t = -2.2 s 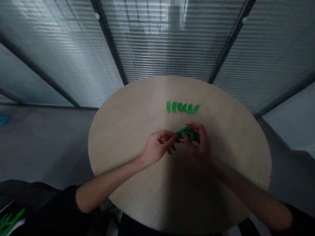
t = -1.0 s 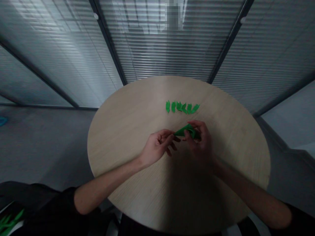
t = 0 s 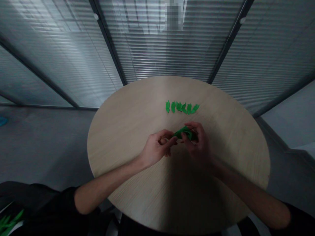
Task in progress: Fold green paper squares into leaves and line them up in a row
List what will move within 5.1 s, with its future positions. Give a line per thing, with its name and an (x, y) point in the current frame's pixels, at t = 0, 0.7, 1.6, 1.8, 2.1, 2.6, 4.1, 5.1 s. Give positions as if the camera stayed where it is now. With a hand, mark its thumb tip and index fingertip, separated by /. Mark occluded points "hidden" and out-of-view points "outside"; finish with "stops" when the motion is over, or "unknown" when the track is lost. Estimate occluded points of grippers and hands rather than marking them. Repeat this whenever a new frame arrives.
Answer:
folded green paper: (184, 132) (182, 134) (177, 131) (177, 130) (176, 132) (174, 133) (168, 140) (165, 138)
left hand: (178, 138)/(175, 140) (177, 138)/(175, 142) (175, 138)/(169, 135) (173, 137)/(170, 136) (173, 136)/(171, 138) (173, 138)/(171, 126) (174, 143)/(175, 138) (176, 140)/(173, 138)
right hand: (182, 133)/(185, 126) (178, 137)/(181, 128) (184, 133)/(183, 132) (183, 134)/(182, 133) (182, 136)/(181, 134) (182, 134)/(181, 133) (178, 140)/(176, 138) (178, 138)/(179, 138)

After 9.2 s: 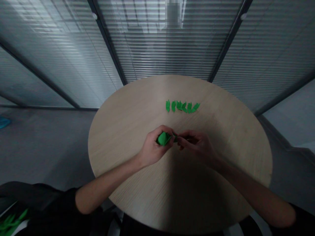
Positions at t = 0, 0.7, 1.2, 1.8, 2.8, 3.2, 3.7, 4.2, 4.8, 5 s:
folded green paper: (165, 138) (168, 138) (169, 138) (171, 136) (176, 139) (175, 139) (177, 138) (174, 133) (176, 138) (176, 137)
left hand: (174, 138)/(172, 138) (174, 141)/(176, 132) (174, 143)/(178, 130) (173, 142)/(180, 127) (174, 149)/(183, 127) (175, 149)/(182, 127) (177, 150)/(183, 127) (167, 134)/(170, 133) (171, 135)/(173, 134) (172, 135)/(174, 135)
right hand: (176, 139)/(176, 140) (174, 140)/(174, 140) (175, 140)/(176, 141) (176, 138)/(175, 139) (178, 137)/(176, 140) (178, 138)/(174, 138) (178, 137)/(176, 138) (180, 132)/(178, 141) (179, 141)/(176, 133) (178, 141)/(177, 134)

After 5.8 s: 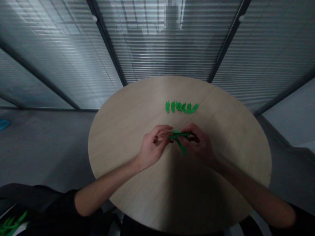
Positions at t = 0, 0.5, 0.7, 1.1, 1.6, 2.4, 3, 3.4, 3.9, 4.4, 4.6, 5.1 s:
left hand: (172, 136)/(172, 131) (172, 137)/(170, 134) (173, 138)/(171, 135) (172, 136)/(170, 136) (172, 136)/(170, 137) (171, 138)/(169, 138) (171, 136)/(169, 137) (172, 137)/(170, 135) stops
right hand: (179, 138)/(180, 136) (180, 136)/(183, 136) (181, 137)/(182, 136) (180, 137)/(182, 137) (178, 138)/(179, 138) (177, 138)/(180, 143) (178, 137)/(178, 141) stops

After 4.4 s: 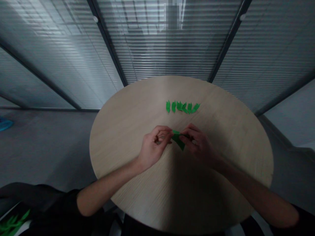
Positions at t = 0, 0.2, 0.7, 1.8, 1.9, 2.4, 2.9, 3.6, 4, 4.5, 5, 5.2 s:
folded green paper: (178, 138) (177, 140) (177, 140) (177, 138) (176, 136) (179, 135) (181, 136) (179, 136) (175, 130) (177, 133) stops
left hand: (173, 135)/(172, 132) (175, 137)/(171, 132) (175, 138)/(172, 134) (174, 138)/(171, 135) (173, 137)/(170, 134) (170, 134)/(172, 130) (177, 143)/(179, 138) (176, 141)/(175, 132) (173, 132)/(172, 129) (176, 136)/(175, 134) (175, 141)/(177, 136) (174, 140)/(177, 137)
right hand: (180, 136)/(180, 142) (178, 138)/(178, 142) (179, 137)/(178, 142) (178, 137)/(177, 138) (178, 137)/(177, 131) (183, 132)/(179, 126) (185, 130)/(179, 130) (184, 131)/(178, 130) (179, 138)/(180, 125) (177, 140)/(179, 131) (180, 139)/(179, 135) (181, 139)/(179, 135)

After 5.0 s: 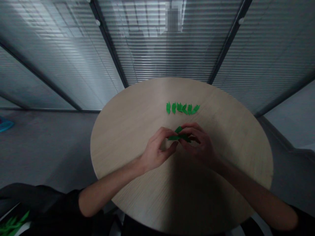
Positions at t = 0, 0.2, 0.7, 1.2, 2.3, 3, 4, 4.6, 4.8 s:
folded green paper: (180, 135) (179, 135) (179, 133) (179, 135) (183, 135) (185, 133) (187, 137) stops
left hand: (175, 143)/(177, 137) (174, 141)/(177, 139) (173, 138)/(171, 137) (175, 142)/(175, 140) (174, 140)/(172, 138) (175, 140)/(170, 138) (181, 142)/(178, 136) (180, 140)/(182, 135) (179, 140)/(183, 136)
right hand: (180, 140)/(179, 136) (181, 140)/(179, 136) (183, 139)/(181, 133) (180, 139)/(178, 137) (183, 137)/(183, 137) (185, 135)/(187, 136) (182, 139)/(183, 139) (181, 136)/(184, 139) (182, 136)/(184, 139)

